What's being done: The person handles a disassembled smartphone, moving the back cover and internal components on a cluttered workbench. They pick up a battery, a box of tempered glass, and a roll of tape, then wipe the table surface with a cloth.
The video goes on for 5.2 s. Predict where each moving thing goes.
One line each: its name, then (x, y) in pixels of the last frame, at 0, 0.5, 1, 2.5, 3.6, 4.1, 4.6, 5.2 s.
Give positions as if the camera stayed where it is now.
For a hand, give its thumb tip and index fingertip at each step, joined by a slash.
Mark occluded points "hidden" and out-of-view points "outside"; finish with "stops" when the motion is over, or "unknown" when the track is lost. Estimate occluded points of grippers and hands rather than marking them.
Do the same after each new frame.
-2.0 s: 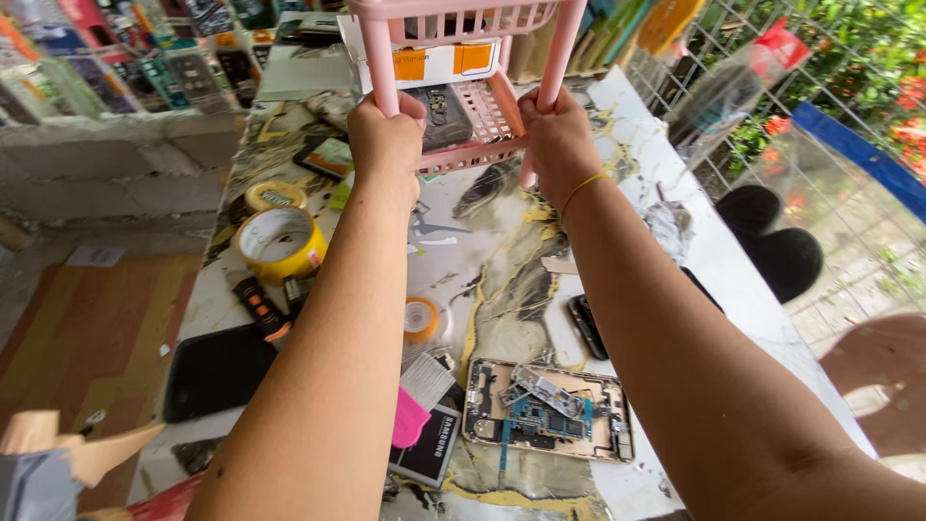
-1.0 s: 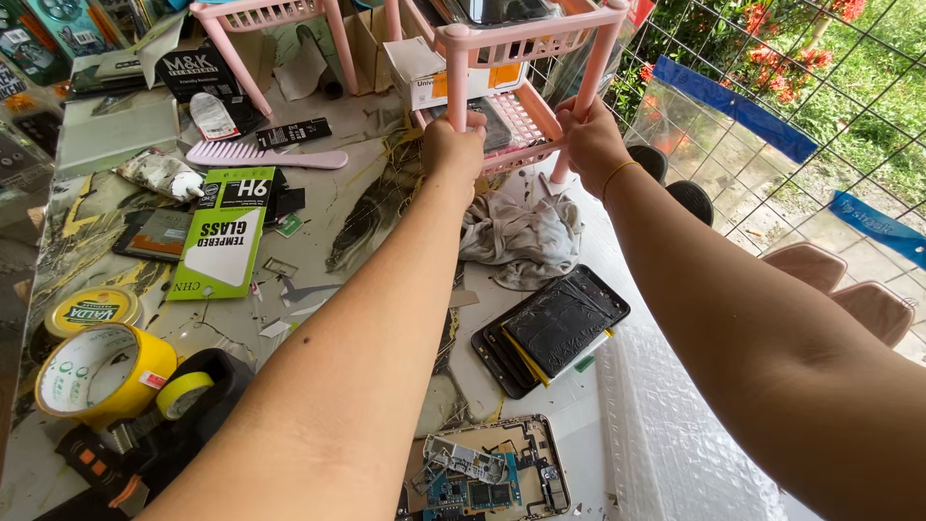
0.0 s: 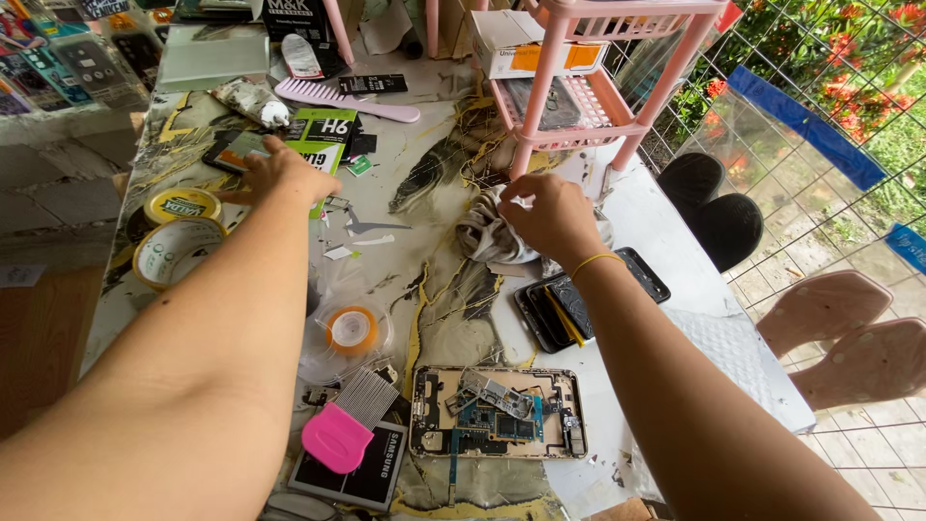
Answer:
green tempered glass package: (318, 145) (407, 195) (423, 204) (333, 224) outside outside outside outside
left hand: (340, 188)/(269, 142) (351, 223)/(354, 210) (441, 287)/(374, 232) (327, 159)/(395, 171) outside outside outside outside
right hand: (509, 208)/(507, 199) (454, 158)/(457, 138) (498, 181)/(474, 189) (565, 216)/(574, 224) outside outside outside outside

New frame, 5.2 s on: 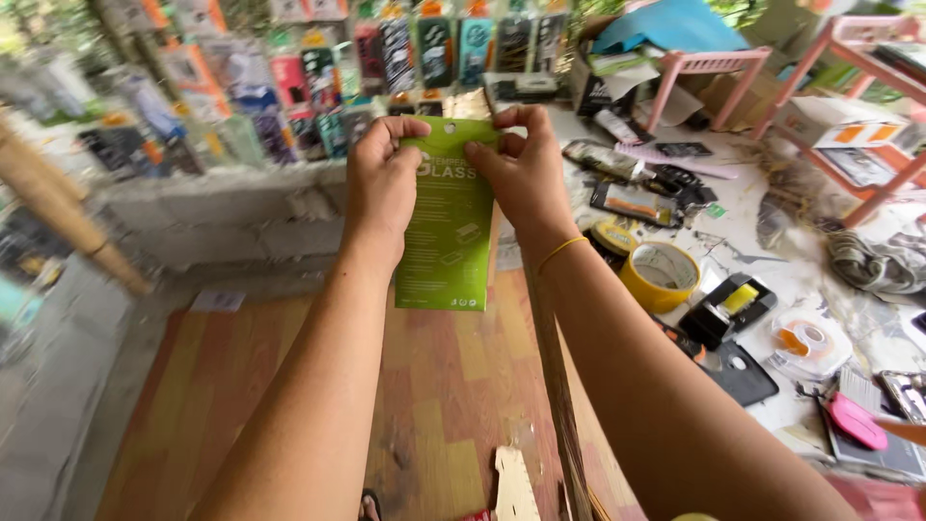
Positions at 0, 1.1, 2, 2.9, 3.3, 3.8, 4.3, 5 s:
green tempered glass package: (446, 214) outside outside hidden hidden hidden hidden hidden
round yellow Valda tin: (613, 239) (613, 239) (613, 239) (613, 239) (613, 239) (613, 239) (613, 239) (641, 274)
left hand: (420, 152)/(426, 135) outside outside outside/(558, 3) (557, 29)/(550, 29) (600, 135)/(605, 158) (632, 253)/(632, 224) (615, 286)/(652, 251)
right hand: (468, 145)/(491, 126) outside outside outside (559, 60)/(558, 62) (639, 164)/(639, 171) (727, 278)/(716, 272) (690, 284)/(697, 289)

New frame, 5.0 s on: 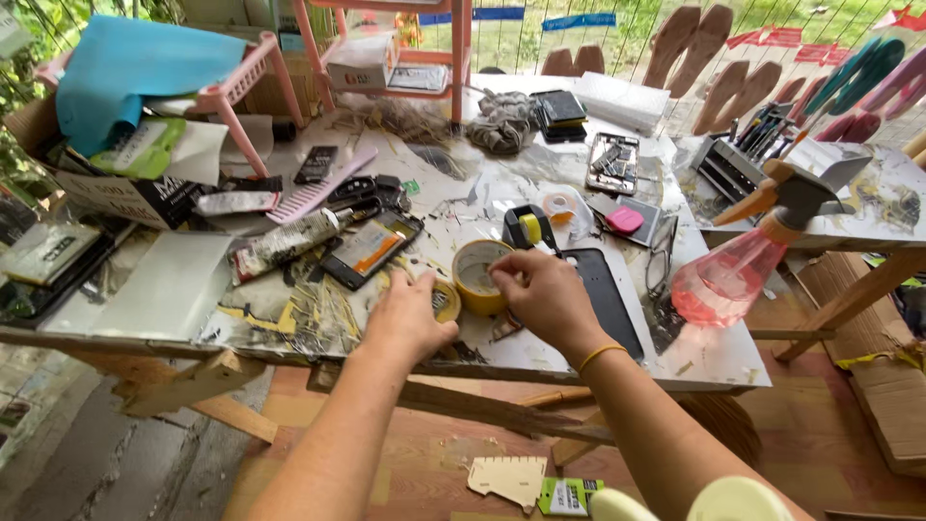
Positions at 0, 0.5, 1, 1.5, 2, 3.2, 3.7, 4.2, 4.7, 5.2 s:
black Samsung phone battery: (634, 221) (634, 221) (634, 221) (634, 221) (634, 221) (634, 221) (634, 221) (634, 221) (625, 212) (604, 152)
bright pink fine-tooth comb: (619, 217) (619, 217) (619, 217) (619, 217) (619, 217) (619, 217) (619, 217) (592, 212) (587, 227) (593, 261)
round yellow Valda tin: (438, 298) (408, 303) (404, 306) (425, 297) hidden (394, 294) stops
left hand: (452, 335)/(429, 280) (423, 332)/(409, 278) (387, 328)/(418, 282) (476, 312)/(448, 266) outside (742, 172)/(737, 176) (664, 155)/(647, 147) (623, 210)/(597, 192) (627, 219)/(605, 210) (645, 150)/(604, 169)
right hand: (496, 281)/(498, 276) (450, 287)/(452, 277) (444, 291)/(446, 284) (571, 340)/(561, 329) outside (760, 160)/(750, 158) (658, 155)/(648, 155) (661, 178)/(645, 176) (664, 207)/(621, 187) (618, 125)/(605, 137)

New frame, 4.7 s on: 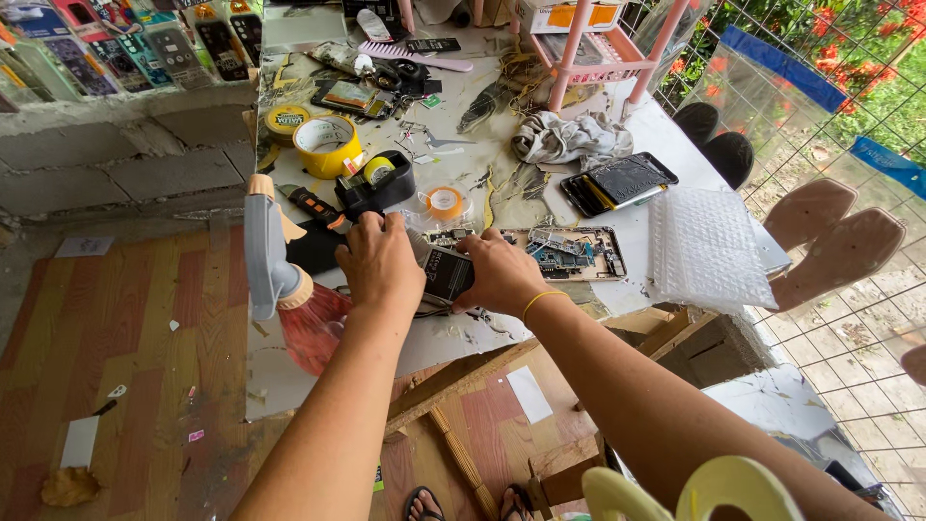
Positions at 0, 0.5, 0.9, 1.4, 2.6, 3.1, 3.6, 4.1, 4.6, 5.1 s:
black Samsung phone battery: (446, 275) (512, 221) (625, 184) (643, 170) (633, 168) stops
bright pink fine-tooth comb: (417, 246) (387, 270) stops
small black phone component strip: hidden hidden hidden hidden (513, 188) (513, 188) (465, 199) (550, 164) (646, 182) (640, 187)
left hand: (403, 257)/(395, 224) (488, 234)/(453, 207) (592, 188)/(589, 178) (506, 197)/(502, 189) (573, 260)/(569, 208) (479, 219)/(478, 217) (425, 243)/(434, 236) (498, 220)/(494, 211) (602, 238)/(604, 234) (585, 242)/(594, 235)
right hand: (456, 308)/(461, 249) (532, 204)/(526, 208) (636, 189)/(630, 187) (633, 177)/(648, 187) (612, 228)/(611, 227) (561, 207)/(561, 201) (464, 242)/(467, 235) (544, 210)/(551, 210) (632, 226)/(640, 222) (622, 242)/(631, 236)

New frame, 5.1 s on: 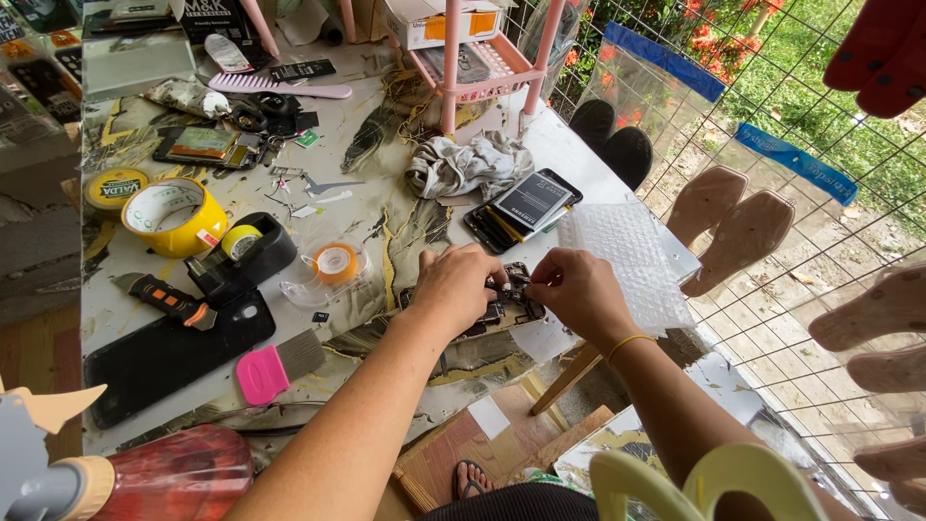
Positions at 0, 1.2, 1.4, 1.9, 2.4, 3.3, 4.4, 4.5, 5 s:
left hand: (492, 298)/(500, 287) (461, 272)/(462, 261) (345, 304)/(348, 298) (300, 317)/(310, 313) (325, 320)/(331, 319) (382, 305)/(385, 310) (430, 298)/(421, 301) (437, 303)/(429, 304) (284, 333)/(296, 334)
right hand: (530, 291)/(538, 281) (497, 279)/(498, 272) (435, 279)/(430, 271) (370, 286)/(367, 283) (400, 269)/(404, 267) (424, 321)/(439, 319) (450, 265)/(441, 262) (454, 263)/(445, 260) (358, 301)/(357, 296)

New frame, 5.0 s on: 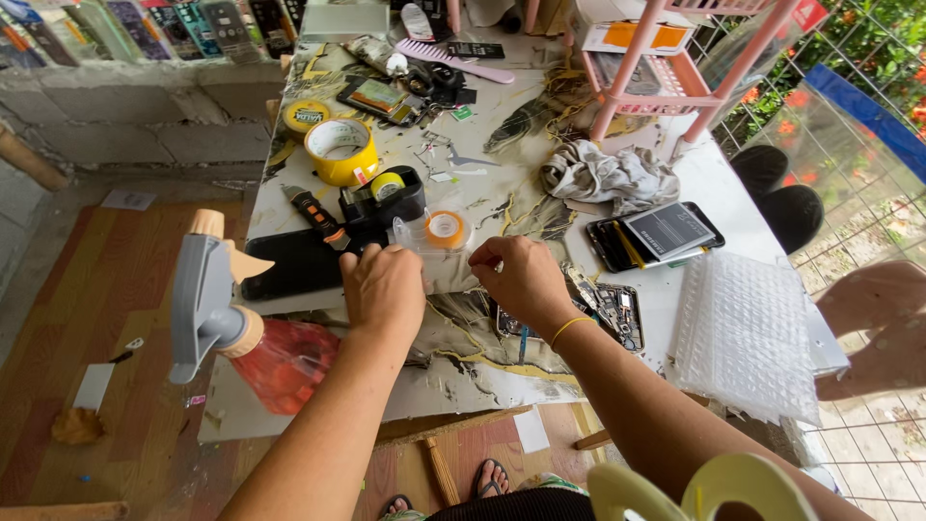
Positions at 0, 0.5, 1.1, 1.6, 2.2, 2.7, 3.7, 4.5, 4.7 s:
bright pink fine-tooth comb: (379, 302) (379, 302) (379, 302) (385, 282) (404, 273) (414, 268) stops
left hand: (407, 272)/(414, 277) (445, 281)/(443, 281) (429, 293)/(439, 288) (365, 292)/(371, 293) (377, 304)/(382, 306) (371, 297)/(378, 307) (355, 301)/(360, 302) (508, 277)/(503, 274) (498, 292)/(494, 275)
right hand: (477, 267)/(476, 263) (487, 269)/(486, 267) (477, 277)/(473, 268) (407, 300)/(405, 264) (407, 326)/(409, 323) (528, 283)/(533, 282) (666, 210)/(667, 209) (636, 255)/(635, 255) (635, 302)/(638, 301)

